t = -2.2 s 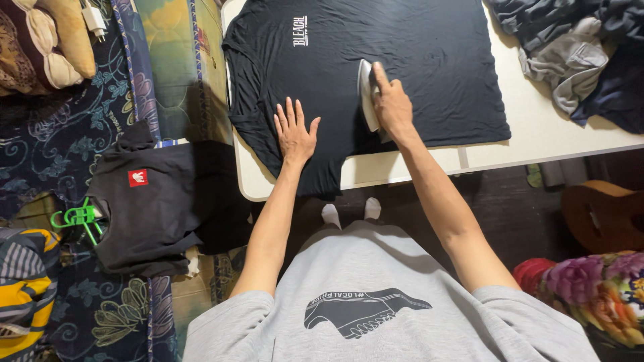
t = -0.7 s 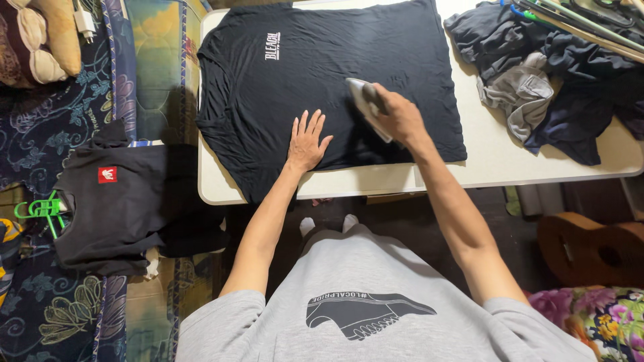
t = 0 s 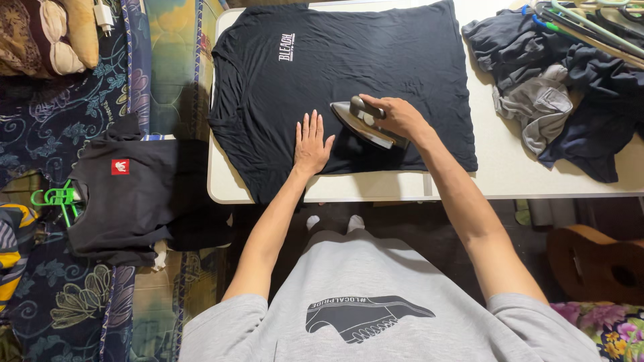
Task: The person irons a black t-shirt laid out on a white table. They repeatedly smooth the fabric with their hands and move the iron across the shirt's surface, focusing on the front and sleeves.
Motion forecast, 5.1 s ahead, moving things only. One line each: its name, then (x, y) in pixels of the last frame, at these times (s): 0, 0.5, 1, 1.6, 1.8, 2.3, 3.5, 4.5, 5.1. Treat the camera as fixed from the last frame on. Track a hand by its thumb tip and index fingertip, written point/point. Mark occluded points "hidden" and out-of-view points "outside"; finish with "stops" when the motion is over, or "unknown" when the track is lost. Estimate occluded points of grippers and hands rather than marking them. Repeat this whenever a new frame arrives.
grey and silver clothes iron: (366, 123) (374, 117) (370, 104) (354, 107) (323, 121) (328, 109) (363, 122) (418, 101) (448, 96)
left hand: (333, 138)/(319, 116) (318, 109)/(308, 94) (320, 116)/(310, 96) (296, 125)/(291, 110) (297, 124)/(290, 106) (293, 126)/(291, 109) (336, 117)/(325, 94) (332, 100)/(310, 77) (366, 104)/(356, 79)
right hand: (378, 120)/(362, 93) (387, 122)/(371, 90) (374, 103)/(374, 70) (361, 114)/(356, 79) (333, 123)/(322, 90) (338, 114)/(325, 80) (373, 119)/(364, 91) (431, 104)/(429, 70) (459, 96)/(466, 63)

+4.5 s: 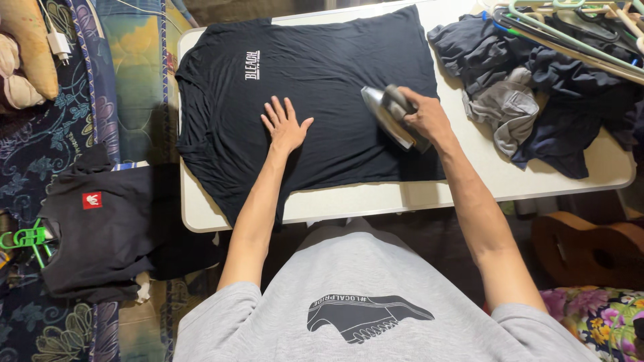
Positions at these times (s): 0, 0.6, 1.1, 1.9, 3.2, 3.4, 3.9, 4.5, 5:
grey and silver clothes iron: (393, 116) (422, 108) (448, 108) (358, 126) (328, 133) (342, 132) (428, 114) (436, 107) (366, 113)
left hand: (310, 120)/(285, 100) (344, 121)/(331, 98) (340, 127)/(335, 110) (324, 136)/(316, 116) (308, 143)/(305, 127) (311, 146)/(303, 128) (306, 146)/(296, 125) (311, 143)/(293, 120) (345, 114)/(337, 91)
right hand: (406, 117)/(400, 85) (432, 107)/(434, 75) (445, 104)/(456, 85) (362, 124)/(363, 100) (343, 139)/(330, 108) (354, 139)/(343, 110) (441, 123)/(443, 88) (440, 111)/(452, 81) (371, 118)/(370, 90)

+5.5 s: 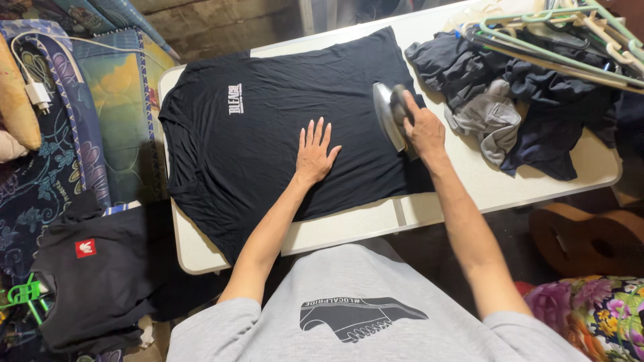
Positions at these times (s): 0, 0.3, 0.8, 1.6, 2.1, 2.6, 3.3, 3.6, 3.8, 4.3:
grey and silver clothes iron: (395, 118) (402, 119) (360, 121) (391, 98) (346, 108) (382, 79) (350, 90) (364, 70) (382, 62) (366, 86)
left hand: (339, 147)/(329, 123) (338, 140)/(323, 119) (336, 135)/(321, 111) (331, 131)/(314, 108) (320, 118)/(310, 97) (319, 120)/(310, 98) (318, 118)/(307, 94) (318, 117)/(306, 93) unknown
right hand: (406, 120)/(406, 92) (407, 122)/(416, 94) (369, 125)/(365, 97) (396, 103)/(401, 74) (359, 111)/(350, 84) (389, 81)/(395, 50) (362, 99)/(357, 64) (373, 72)/(375, 39) (389, 62)/(398, 31) (368, 93)/(380, 64)

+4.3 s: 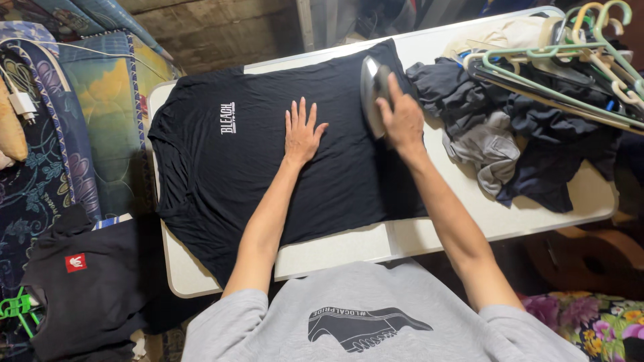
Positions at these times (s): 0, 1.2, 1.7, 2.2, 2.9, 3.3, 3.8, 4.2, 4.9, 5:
grey and silver clothes iron: (377, 96) (422, 118) (364, 143) (405, 130) (327, 159) (329, 153) (310, 172) (297, 175) (276, 181) (273, 196)
left hand: (325, 127)/(314, 105) (337, 167)/(322, 147) (329, 176)/(318, 160) (319, 182)/(301, 164) (247, 187)/(221, 172) (241, 188)/(216, 174) (239, 193)/(215, 178) (237, 193)/(213, 178) (212, 210)/(197, 197) (211, 212)/(196, 198)
right hand: (379, 103)/(393, 74) (422, 119)/(437, 100) (372, 143)/(376, 124) (405, 126)/(417, 112) (337, 155)/(333, 140) (342, 149)/(337, 136) (320, 164)/(310, 153) (308, 168)/(296, 154) (284, 174)/(274, 164) (282, 184)/(267, 175)

